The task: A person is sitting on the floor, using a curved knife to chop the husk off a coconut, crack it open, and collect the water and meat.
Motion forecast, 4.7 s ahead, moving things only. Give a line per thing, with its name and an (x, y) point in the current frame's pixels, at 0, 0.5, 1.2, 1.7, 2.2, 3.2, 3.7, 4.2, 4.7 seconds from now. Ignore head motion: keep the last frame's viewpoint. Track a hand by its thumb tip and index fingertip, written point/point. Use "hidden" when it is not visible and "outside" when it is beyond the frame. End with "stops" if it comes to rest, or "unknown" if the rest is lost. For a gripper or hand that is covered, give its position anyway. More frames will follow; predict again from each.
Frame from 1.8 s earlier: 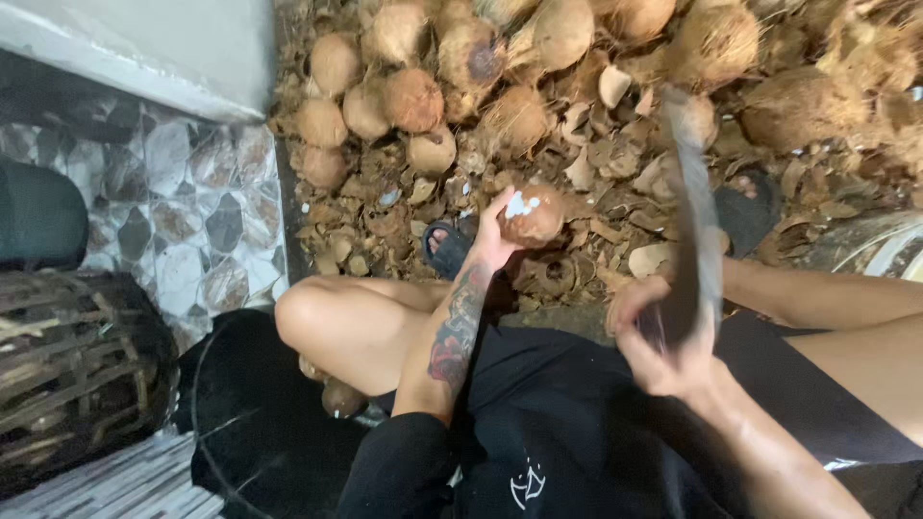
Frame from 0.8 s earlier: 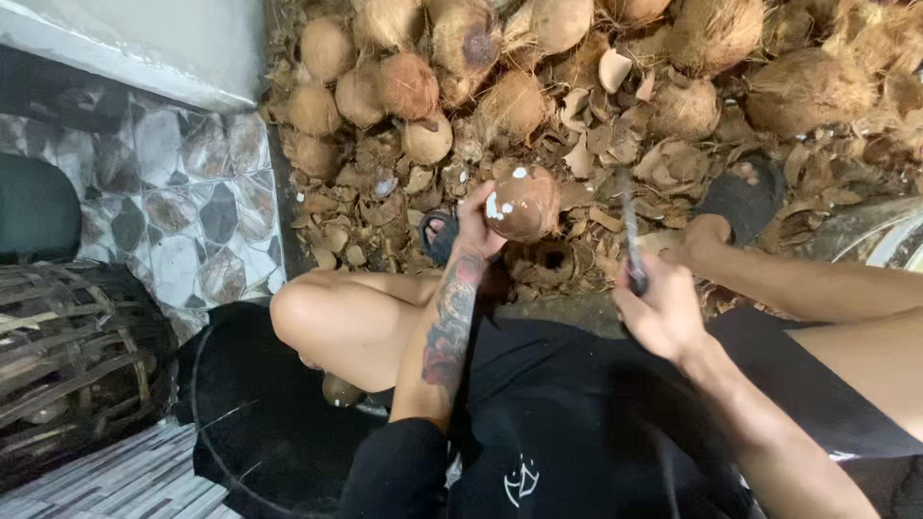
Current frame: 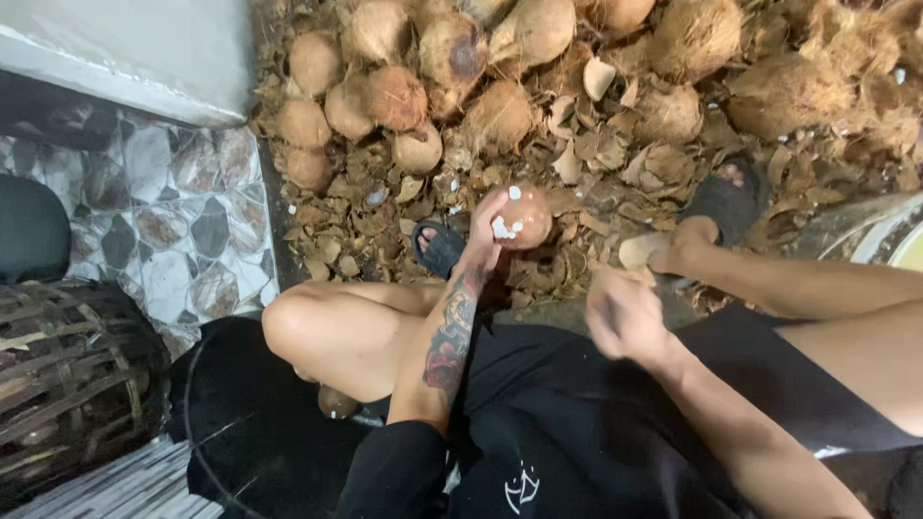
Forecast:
brown coconut with white patches: (519, 216) (511, 211) (500, 213) (507, 213) (505, 213) (502, 216) (514, 238) (513, 221) (506, 204)
curved knife with dark handle: (606, 274) (598, 218) (692, 210) (634, 209) (623, 245) (549, 253) (553, 288) (767, 293) (641, 211)
left hand: (508, 195)/(513, 191) (479, 203)/(500, 193) (489, 195)/(488, 182) (494, 192)/(506, 182) (480, 185)/(499, 189) (482, 195)/(499, 198) (507, 187)/(513, 196) (495, 199)/(509, 205) (485, 186)/(489, 180)
right hand: (592, 308)/(591, 311) (554, 296)/(567, 293) (590, 294)/(592, 298) (609, 305)/(613, 320) (618, 306)/(617, 311) (564, 308)/(568, 284) (598, 324)/(607, 315) (596, 349)/(615, 348) (600, 299)/(600, 307)

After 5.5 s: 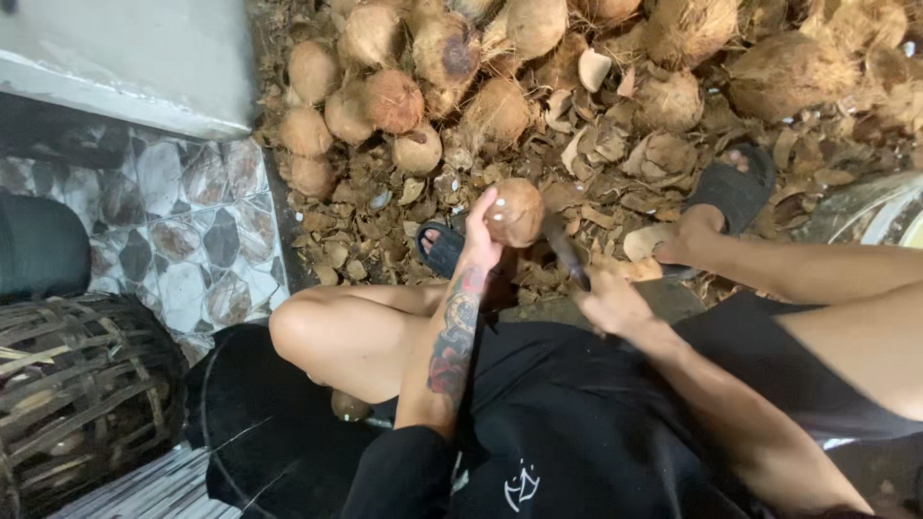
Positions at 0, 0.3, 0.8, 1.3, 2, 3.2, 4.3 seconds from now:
curved knife with dark handle: (562, 248) (636, 191) (605, 217) (604, 241) (666, 214) (674, 281) (612, 280)
left hand: (495, 189)/(507, 189) (492, 191)/(511, 188) (493, 195)/(512, 196) (485, 197)/(513, 185) (497, 185)/(500, 184) (496, 190)/(515, 198) (494, 202)/(522, 206)
right hand: (574, 314)/(578, 317) (609, 295)/(611, 290) (604, 293)/(608, 299) (599, 306)/(599, 309) (601, 314)/(602, 324) (598, 295)/(599, 298) (596, 307)/(595, 306)

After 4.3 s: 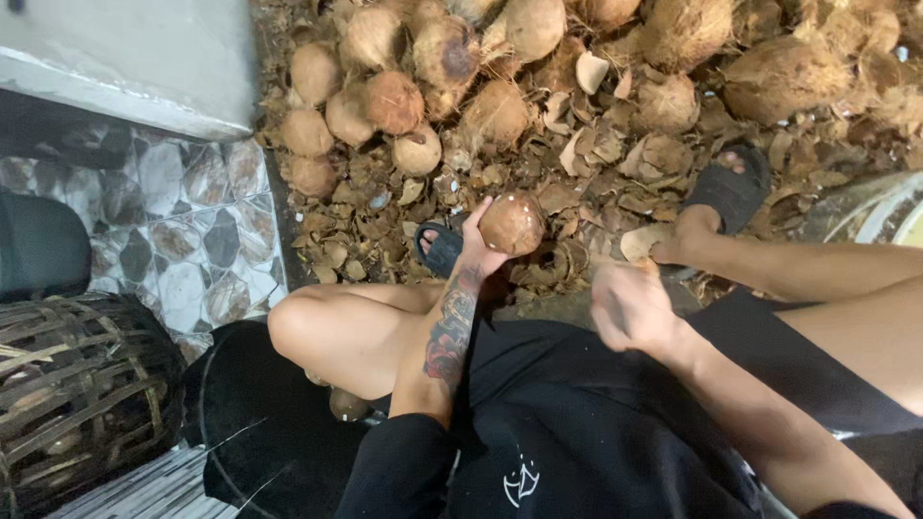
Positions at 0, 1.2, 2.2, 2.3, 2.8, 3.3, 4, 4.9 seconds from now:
brown coconut with white patches: (512, 225) (516, 215) (508, 216) (506, 215) (510, 218) (499, 208) (513, 218) (506, 210)
curved knife with dark handle: (606, 274) (561, 242) (623, 209) (677, 359) (669, 267) (611, 213) (556, 252) (556, 265)
left hand: (490, 200)/(517, 204) (494, 195)/(505, 194) (476, 197)/(503, 197) (477, 192)/(506, 194) (483, 199)/(511, 195) (464, 182)/(497, 182) (495, 194)/(508, 200) (476, 187)/(509, 189)
right hand: (589, 301)/(589, 300) (573, 313)/(582, 316) (601, 317)/(604, 325) (563, 353)/(589, 335) (590, 323)/(598, 333) (606, 308)/(605, 310) (582, 307)/(587, 298) (576, 314)/(581, 291)

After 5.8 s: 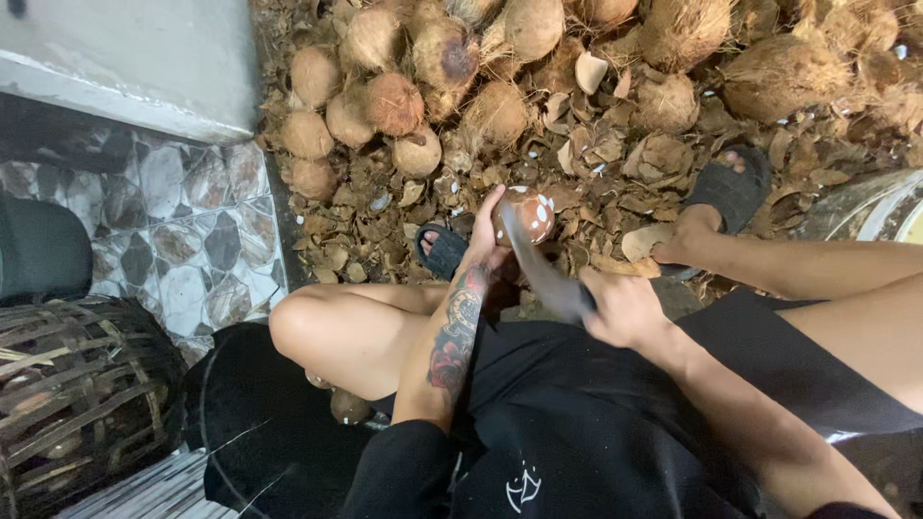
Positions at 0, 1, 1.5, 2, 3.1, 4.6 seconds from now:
brown coconut with white patches: (525, 216) (525, 224) (526, 219) (505, 214) (494, 220) (488, 203)
curved knife with dark handle: (541, 274) (571, 247) (584, 236) (587, 225) (592, 243) (538, 268)
left hand: (503, 192)/(515, 200) (523, 196)/(522, 208) (501, 191)/(520, 194) (479, 183)/(508, 187) (466, 177)/(489, 209) (465, 184)/(490, 172)
right hand: (579, 306)/(591, 303) (599, 308)/(602, 296) (592, 310)/(601, 303) (596, 294)/(602, 294) (590, 301)/(598, 304) (552, 339)/(553, 340)

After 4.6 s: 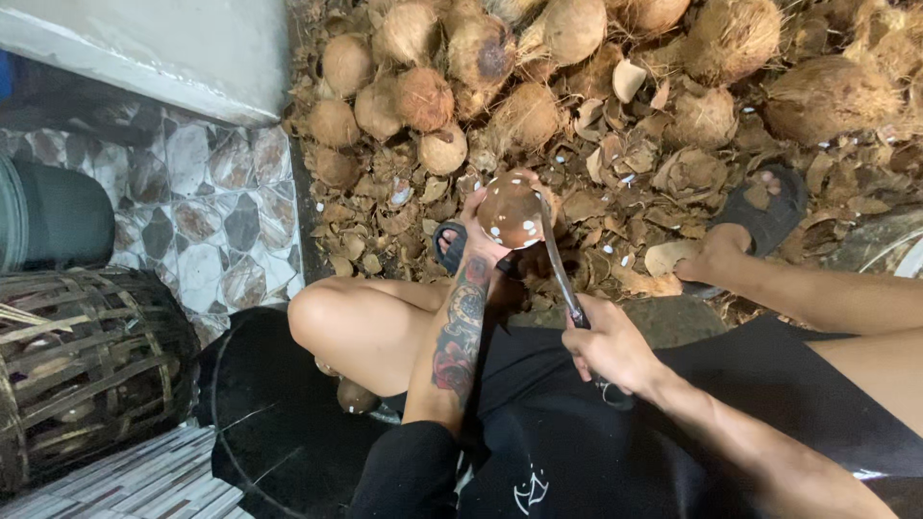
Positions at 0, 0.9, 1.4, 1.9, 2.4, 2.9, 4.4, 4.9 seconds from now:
brown coconut with white patches: (513, 211) (534, 223) (534, 216) (534, 233) (527, 227) (524, 216) (528, 226) (534, 218)
curved knife with dark handle: (562, 281) (573, 262) (574, 264) (563, 293) (555, 285) (589, 268) (570, 279) (604, 289)
left hand: (493, 190)/(519, 179) (513, 206)/(537, 211) (512, 200)/(532, 204) (519, 206)/(533, 208) (502, 199)/(533, 205) (493, 199)/(530, 200) (504, 211)/(523, 213) (507, 197)/(530, 199)
right hand: (571, 355)/(572, 355) (593, 329)/(595, 318) (586, 322)/(589, 306) (593, 338)/(608, 327) (578, 340)/(595, 321) (594, 321)/(599, 314) (599, 338)/(594, 313) (608, 326)/(618, 306)

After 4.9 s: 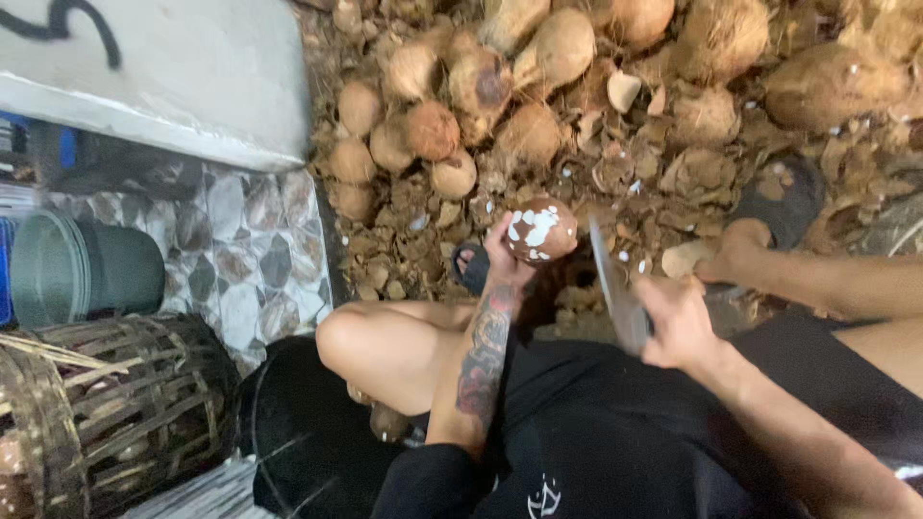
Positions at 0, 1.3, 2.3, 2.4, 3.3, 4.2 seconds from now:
curved knife with dark handle: (616, 293) (597, 264) (584, 271) (577, 292) (594, 226) (601, 256)
left hand: (512, 213)/(535, 212) (522, 211)/(542, 217) (540, 212)/(550, 219) (532, 211)/(546, 216) (510, 217)/(534, 221) (517, 225)/(537, 231)
right hand: (623, 329)/(632, 309) (620, 322)/(626, 306) (624, 321)/(624, 302) (622, 333)/(617, 310) (606, 270)/(620, 248) (555, 247)/(555, 229)

